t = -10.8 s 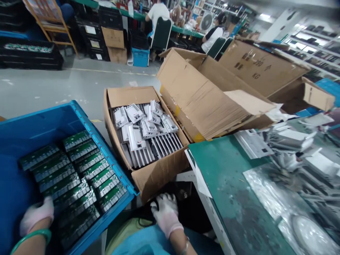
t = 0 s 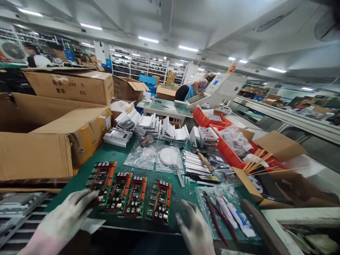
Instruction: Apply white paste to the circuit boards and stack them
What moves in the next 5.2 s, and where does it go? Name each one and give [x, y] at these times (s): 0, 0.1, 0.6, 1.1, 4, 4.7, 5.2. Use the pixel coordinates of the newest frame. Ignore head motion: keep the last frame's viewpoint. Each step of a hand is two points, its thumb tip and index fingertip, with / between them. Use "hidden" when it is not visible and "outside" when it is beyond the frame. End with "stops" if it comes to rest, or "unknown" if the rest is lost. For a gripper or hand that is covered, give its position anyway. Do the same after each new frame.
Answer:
green circuit board with orange connectors: [100, 183] [89, 188] [96, 194] [99, 194] [116, 190] [116, 200] [118, 202]
green circuit board with orange connectors: [160, 201] [160, 200] [159, 201] [159, 201] [174, 200] stops
left hand: [87, 205]/[97, 194] [75, 208]/[85, 197] [91, 214]/[93, 203] [90, 212]/[91, 206] unknown
right hand: [180, 214]/[179, 202] [173, 216]/[171, 205] [163, 221]/[158, 212] [165, 219]/[159, 214] [205, 175]/[207, 175] [142, 179]/[138, 179] [140, 180]/[137, 181]

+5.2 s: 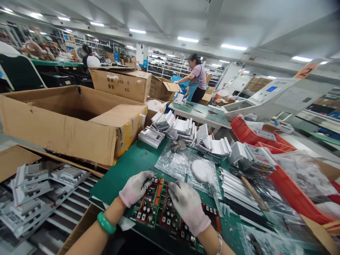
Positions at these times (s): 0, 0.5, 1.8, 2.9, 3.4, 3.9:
green circuit board with orange connectors: [147, 203] [148, 204] [151, 191] stops
left hand: [149, 180]/[154, 177] [149, 181]/[154, 179] [171, 183]/[174, 181] [182, 226]/[189, 208] unknown
right hand: [174, 188]/[170, 188] [171, 187]/[167, 188] [193, 192]/[188, 192] [225, 202]/[220, 198] [257, 207]/[252, 206] [235, 215]/[230, 213]

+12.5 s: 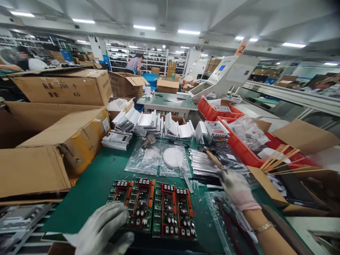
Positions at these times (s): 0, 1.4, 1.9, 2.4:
left hand: [127, 233]/[123, 214] [135, 226]/[137, 212] [168, 239]/[168, 219] [157, 229]/[161, 217]
right hand: [221, 175]/[219, 176] [164, 184]/[159, 184] [191, 190]/[186, 189] [191, 192]/[188, 191]

